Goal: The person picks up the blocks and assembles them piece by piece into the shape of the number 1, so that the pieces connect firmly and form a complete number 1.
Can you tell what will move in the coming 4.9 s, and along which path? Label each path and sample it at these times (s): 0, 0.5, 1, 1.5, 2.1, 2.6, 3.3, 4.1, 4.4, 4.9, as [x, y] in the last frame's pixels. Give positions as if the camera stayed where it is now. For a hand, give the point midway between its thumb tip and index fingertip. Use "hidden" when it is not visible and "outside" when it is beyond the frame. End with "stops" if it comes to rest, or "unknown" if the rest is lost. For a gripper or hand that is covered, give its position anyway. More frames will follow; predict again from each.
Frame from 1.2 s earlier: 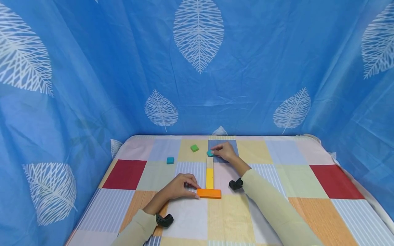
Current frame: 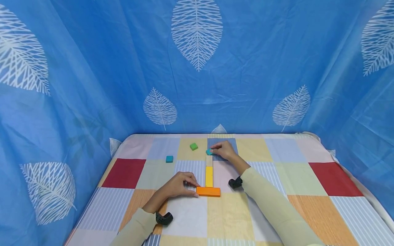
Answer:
left hand: [201, 192] [200, 188] [200, 183] [199, 174] [196, 157] [194, 147] [194, 145] [195, 148] stops

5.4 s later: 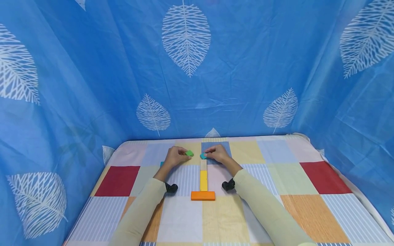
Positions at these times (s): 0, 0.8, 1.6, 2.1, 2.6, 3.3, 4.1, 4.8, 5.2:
green square block: [190, 154] [194, 157] [196, 158] stops
left hand: [190, 155] [195, 158] stops

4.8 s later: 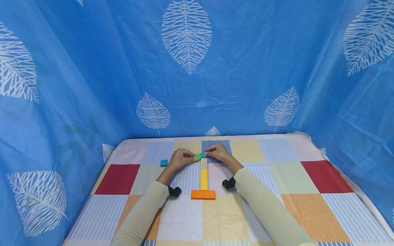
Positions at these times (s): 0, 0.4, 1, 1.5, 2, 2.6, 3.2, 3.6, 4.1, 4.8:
left hand: [197, 158] [196, 157] [191, 151] [184, 149] [177, 151] [170, 156] [168, 161] [166, 162] stops

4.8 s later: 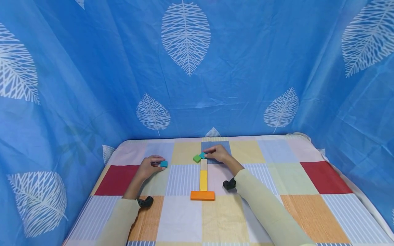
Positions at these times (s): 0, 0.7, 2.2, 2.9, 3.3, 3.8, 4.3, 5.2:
teal square block: [164, 164] [164, 164] [184, 165] [190, 164] [190, 164] [190, 165] [192, 164] [193, 163]
left hand: [165, 164] [165, 164] [185, 166] [192, 165] stops

